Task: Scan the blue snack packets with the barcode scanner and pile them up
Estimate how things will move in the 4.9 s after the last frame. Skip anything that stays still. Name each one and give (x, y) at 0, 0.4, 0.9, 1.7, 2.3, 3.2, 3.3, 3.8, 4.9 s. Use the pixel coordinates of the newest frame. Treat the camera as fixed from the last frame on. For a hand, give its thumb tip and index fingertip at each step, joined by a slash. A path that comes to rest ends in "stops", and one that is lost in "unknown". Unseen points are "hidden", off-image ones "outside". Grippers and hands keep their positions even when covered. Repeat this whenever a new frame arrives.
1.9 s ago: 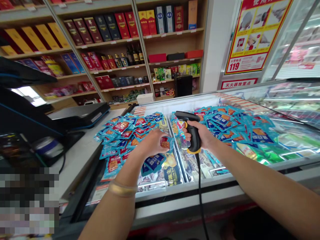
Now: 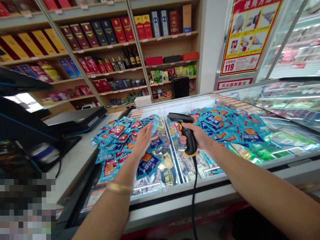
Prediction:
black and yellow barcode scanner: (187, 132) (235, 114) (248, 117) (183, 127) (186, 131) (189, 130) (189, 130) (185, 136) (245, 115)
blue snack packet with red label: (155, 125) (190, 111) (201, 113) hidden hidden hidden hidden hidden hidden
blue snack packet: hidden hidden hidden hidden hidden (164, 129) (159, 123) (154, 122) (206, 112)
left hand: (153, 122)/(157, 124) (193, 112)/(189, 107) (203, 114)/(198, 109) (164, 152)/(159, 136) (163, 146)/(162, 130) (160, 133)/(161, 136) (158, 129)/(159, 134) (152, 126)/(154, 126) (201, 114)/(201, 106)
right hand: (181, 124)/(181, 128) (230, 106)/(229, 109) (245, 108)/(242, 112) (178, 119)/(178, 124) (180, 124)/(179, 128) (183, 123)/(182, 126) (183, 122)/(182, 126) (178, 131)/(178, 135) (240, 105)/(239, 108)

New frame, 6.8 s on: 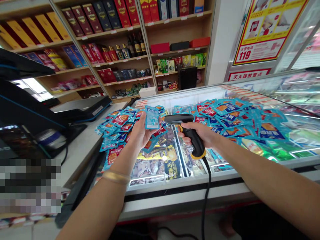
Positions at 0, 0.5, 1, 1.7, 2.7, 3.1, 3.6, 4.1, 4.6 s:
black and yellow barcode scanner: (190, 133) (190, 134) (208, 119) (277, 108) (187, 127) (187, 127) (185, 134) (184, 136) (223, 112)
blue snack packet with navy label: (152, 118) (150, 117) (181, 111) (223, 103) hidden hidden hidden hidden hidden
blue snack packet: hidden hidden hidden hidden (141, 117) (147, 118) (148, 123) (149, 124) (176, 108)
right hand: (180, 126)/(180, 131) (179, 128)/(180, 133) (201, 109)/(200, 114) (271, 96)/(266, 102) (180, 118)/(179, 122) (179, 119)/(180, 123) (174, 127)/(175, 133) (173, 130)/(176, 135) (215, 102)/(213, 106)

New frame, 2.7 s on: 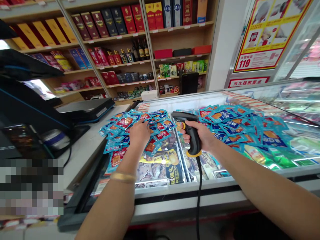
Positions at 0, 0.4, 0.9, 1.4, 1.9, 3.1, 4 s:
black and yellow barcode scanner: (191, 131) (191, 132) (189, 139) (189, 140) (227, 118) (192, 120) (192, 130)
blue snack packet: (145, 120) (151, 121) (152, 126) (153, 127) (181, 112) hidden hidden
left hand: (149, 126)/(151, 124) (145, 116)/(146, 117) (147, 116)/(149, 120) (147, 116)/(149, 121) (179, 113)/(182, 112) (153, 121)/(146, 112) (148, 113)/(151, 116)
right hand: (184, 122)/(184, 126) (184, 123)/(184, 127) (179, 131)/(179, 137) (178, 134)/(180, 139) (219, 108)/(217, 112) (186, 110)/(186, 115) (184, 122)/(184, 125)

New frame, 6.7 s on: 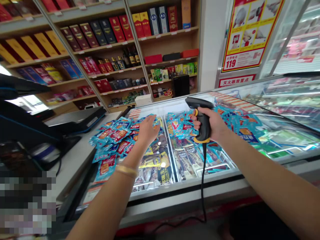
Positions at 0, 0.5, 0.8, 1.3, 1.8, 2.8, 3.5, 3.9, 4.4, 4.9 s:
black and yellow barcode scanner: (203, 119) (176, 131) (175, 133) (174, 134) (174, 135) (173, 136) (244, 117) (248, 116) (177, 125) (175, 135)
blue snack packet: hidden hidden (149, 132) (148, 134) (148, 131) (149, 125) (208, 107) hidden hidden hidden
left hand: (159, 124)/(157, 116) (150, 128)/(146, 124) (149, 134)/(150, 129) (145, 133)/(147, 133) unknown
right hand: (196, 109)/(197, 113) (168, 123)/(169, 127) (168, 126)/(168, 129) (167, 127)/(168, 131) (167, 128)/(167, 131) (165, 128)/(166, 132) (237, 108)/(236, 112) (242, 107)/(241, 111) (172, 115)/(171, 120) (169, 127)/(169, 131)

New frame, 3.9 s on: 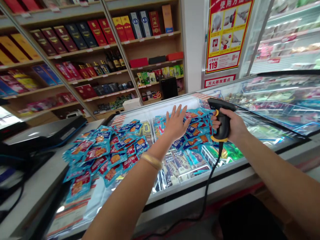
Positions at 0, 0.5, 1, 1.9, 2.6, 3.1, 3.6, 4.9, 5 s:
black and yellow barcode scanner: (223, 118) (156, 133) (155, 143) (152, 146) (203, 120) (225, 118) (171, 127) (154, 143) (155, 143)
blue snack packet: hidden hidden (124, 136) (128, 135) (168, 116) hidden hidden hidden hidden
left hand: (189, 119)/(186, 108) (132, 141)/(127, 133) (126, 136)/(125, 130) (120, 131)/(134, 135) (169, 120)/(166, 110) (194, 118)/(192, 110) (141, 138)/(136, 128) (127, 132)/(138, 133) (127, 132)/(138, 133)
right hand: (217, 110)/(217, 113) (149, 123)/(150, 128) (148, 135)/(148, 139) (143, 138)/(146, 142) (197, 110)/(195, 115) (220, 110)/(219, 113) (165, 117)/(165, 122) (146, 135)/(148, 140) (146, 135)/(148, 139)

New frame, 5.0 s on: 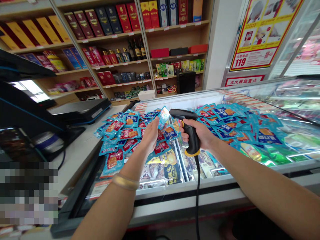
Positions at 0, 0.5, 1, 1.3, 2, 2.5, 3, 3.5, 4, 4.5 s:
black and yellow barcode scanner: (190, 130) (201, 121) (261, 118) (262, 118) (195, 120) (196, 124) (197, 125) (195, 129) (194, 128) (257, 111)
blue snack packet: (163, 118) (169, 113) (214, 116) (215, 114) hidden hidden hidden hidden hidden hidden
blue snack packet with navy label: hidden hidden (168, 131) (168, 131) (171, 134) (162, 121) (168, 125) (165, 121) (165, 120) (207, 111)
left hand: (159, 116)/(165, 120) (171, 117)/(170, 108) (222, 121)/(219, 111) (223, 119)/(220, 107) (178, 139)/(171, 126) (165, 124)/(162, 113) (162, 125)/(162, 120) (160, 124)/(160, 117) (160, 124)/(161, 116) (201, 112)/(206, 110)
right hand: (182, 121)/(183, 126) (196, 111)/(195, 116) (256, 107)/(254, 111) (258, 108)/(255, 112) (190, 110)/(190, 114) (191, 115)/(191, 119) (190, 116)/(191, 120) (187, 121)/(187, 125) (187, 120)/(187, 125) (251, 101)/(248, 105)

